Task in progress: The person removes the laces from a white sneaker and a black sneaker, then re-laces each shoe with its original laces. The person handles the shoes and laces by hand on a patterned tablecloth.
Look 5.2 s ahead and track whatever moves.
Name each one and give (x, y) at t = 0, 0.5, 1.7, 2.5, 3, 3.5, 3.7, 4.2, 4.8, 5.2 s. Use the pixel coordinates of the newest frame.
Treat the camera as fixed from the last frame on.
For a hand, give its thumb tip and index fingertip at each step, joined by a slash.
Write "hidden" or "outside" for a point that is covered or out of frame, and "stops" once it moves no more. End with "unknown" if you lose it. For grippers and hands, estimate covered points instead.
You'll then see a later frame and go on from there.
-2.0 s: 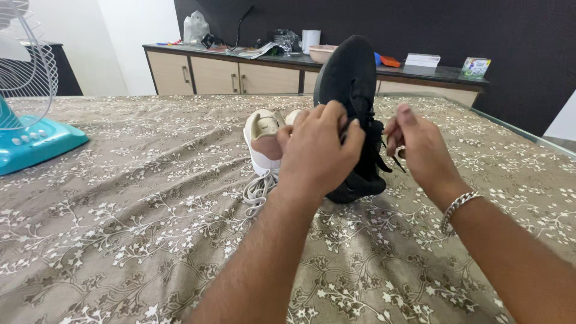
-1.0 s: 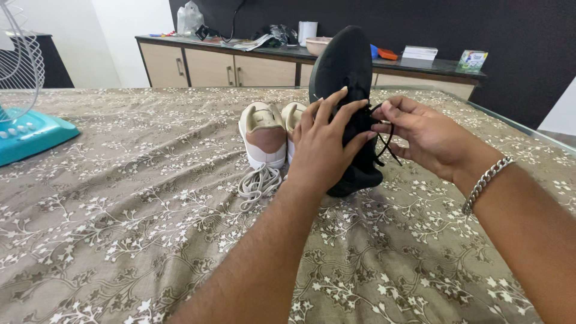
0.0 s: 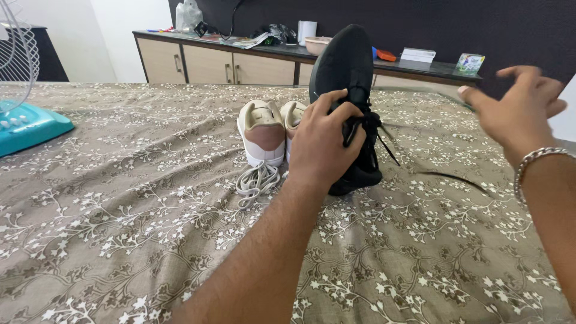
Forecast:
black shoelace: (374, 124) (363, 123) (326, 125) (358, 112) (358, 112) (378, 120) (380, 122) (373, 121) (370, 122) (362, 118)
left hand: (362, 129)/(357, 117) (371, 123)/(355, 125) (228, 114)/(192, 126) (355, 145)/(320, 117) (350, 148)/(323, 127) (369, 132)/(365, 126) (367, 130)/(365, 128) (363, 125)/(362, 123) (365, 133)/(362, 121) (349, 117)/(345, 119)
right hand: (468, 89)/(497, 85) (362, 140)/(372, 127) (542, 82)/(532, 98) (363, 143)/(364, 151) (370, 138)/(373, 155) (375, 133)/(379, 133) stops

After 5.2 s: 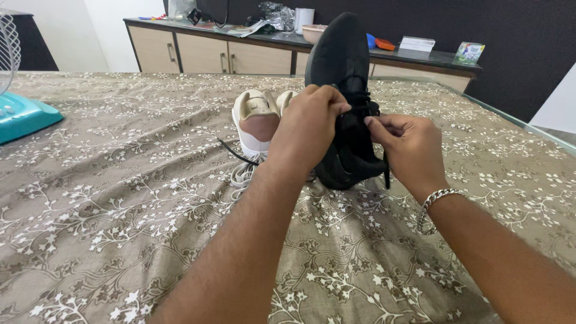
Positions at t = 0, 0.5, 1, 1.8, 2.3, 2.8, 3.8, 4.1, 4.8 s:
black shoelace: (356, 104) (357, 105) (357, 103) (359, 107) (351, 109) (345, 109) (320, 129) (334, 117) (335, 113)
left hand: (343, 103)/(339, 105) (354, 126)/(341, 105) (344, 107)/(337, 107) (351, 141)/(307, 101) (345, 140)/(310, 118) (348, 138)/(313, 117) (341, 143)/(310, 114) (345, 139)/(310, 118) (343, 137)/(309, 117)
right hand: (369, 121)/(370, 121) (369, 121)/(370, 121) (367, 121)/(369, 121) (366, 127)/(375, 118) (356, 123)/(358, 112) (362, 120)/(359, 111) (328, 139)/(326, 125) (366, 129)/(364, 111) (365, 123)/(364, 119)

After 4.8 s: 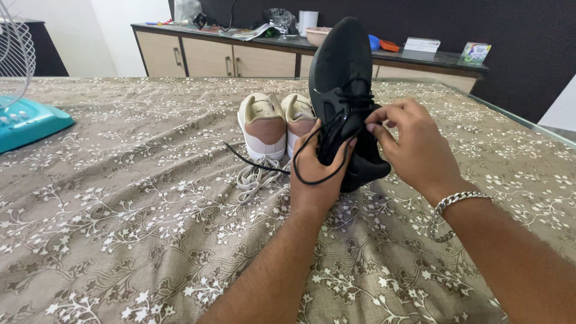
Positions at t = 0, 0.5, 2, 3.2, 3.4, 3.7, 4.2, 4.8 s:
black shoelace: (342, 118) (342, 119) (290, 162) (334, 125) (335, 124) (333, 125) (324, 128) (301, 145)
left hand: (350, 141)/(317, 122) (351, 143)/(317, 124) (336, 147)/(338, 143) (355, 144)/(324, 126) (355, 143)/(325, 123) (353, 142)/(322, 120) (354, 141)/(324, 124) (336, 142)/(326, 129)
right hand: (372, 128)/(372, 123) (369, 126)/(370, 119) (292, 164)/(285, 149) (377, 126)/(385, 109) (358, 132)/(361, 116) (346, 140)/(350, 124) (332, 130)/(335, 121) (307, 137)/(308, 130)

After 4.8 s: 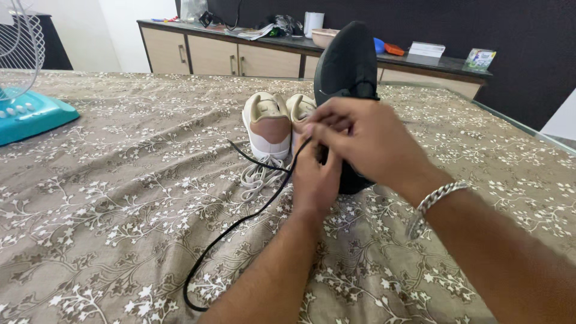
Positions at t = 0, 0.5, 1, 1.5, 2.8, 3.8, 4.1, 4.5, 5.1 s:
black shoelace: (305, 142) (331, 121) (337, 120) (341, 120) stops
left hand: (339, 140)/(329, 128) (351, 134)/(333, 122) (345, 129)/(335, 122) (351, 135)/(337, 123) (348, 133)/(336, 126) (342, 132)/(330, 125) stops
right hand: (311, 135)/(311, 128) (367, 114)/(366, 108) (382, 111)/(377, 113) (371, 117)/(372, 113) (371, 120)/(373, 112) (388, 107)/(378, 114) (378, 113)/(380, 110) (383, 112)/(380, 116) (365, 123)/(367, 116)

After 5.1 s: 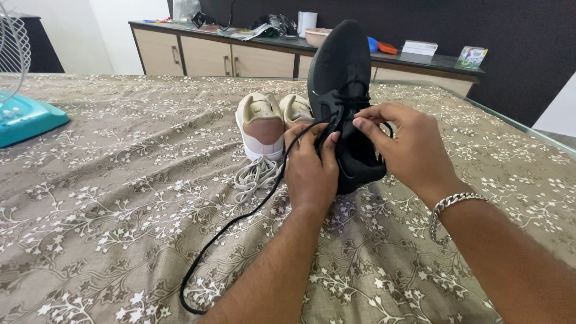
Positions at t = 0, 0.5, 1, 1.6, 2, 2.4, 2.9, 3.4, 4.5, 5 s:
black shoelace: (337, 118) (343, 114) (339, 116) (339, 115) (340, 115) (344, 113) (346, 114) (342, 115) (358, 110) (358, 100)
left hand: (334, 134)/(323, 128) (336, 134)/(324, 128) (336, 134)/(324, 128) (336, 132)/(324, 125) (337, 132)/(324, 127) (338, 132)/(326, 125) (340, 133)/(327, 126) (337, 134)/(328, 127) (339, 138)/(324, 169) (358, 111)/(320, 102)
right hand: (359, 124)/(362, 117) (396, 103)/(381, 108) (361, 120)/(366, 114) (369, 117)/(371, 113) (378, 112)/(373, 114) (366, 118)/(368, 111) (377, 116)/(377, 118) (365, 116)/(371, 116) (446, 106)/(456, 109) (371, 122)/(381, 146)

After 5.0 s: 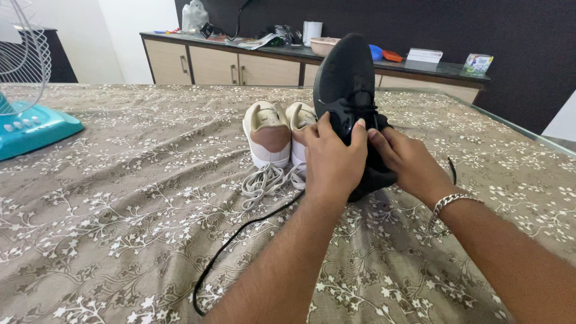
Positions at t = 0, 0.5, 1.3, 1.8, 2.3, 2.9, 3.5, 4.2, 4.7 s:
black sneaker: (349, 115) (353, 98) (349, 108) (350, 109) (351, 111) (349, 113) (345, 114) (342, 103) (346, 110)
black shoelace: (360, 112) (363, 101) (361, 110) (378, 118) (375, 111) (354, 112) (353, 111) (342, 110) (333, 116)
left hand: (360, 122)/(323, 113) (351, 129)/(328, 112) (351, 134)/(330, 111) (379, 129)/(373, 116) (371, 127)/(368, 121) (323, 114)/(322, 113) (355, 141)/(311, 136) (355, 150)/(315, 131) (356, 149)/(315, 130)
right hand: (373, 132)/(384, 156) (378, 125)/(388, 138) (375, 132)/(385, 142) (373, 132)/(379, 138) (378, 127)/(374, 139) (374, 129)/(380, 141) (368, 132)/(375, 119) (363, 122)/(366, 114) (342, 135)/(345, 126)

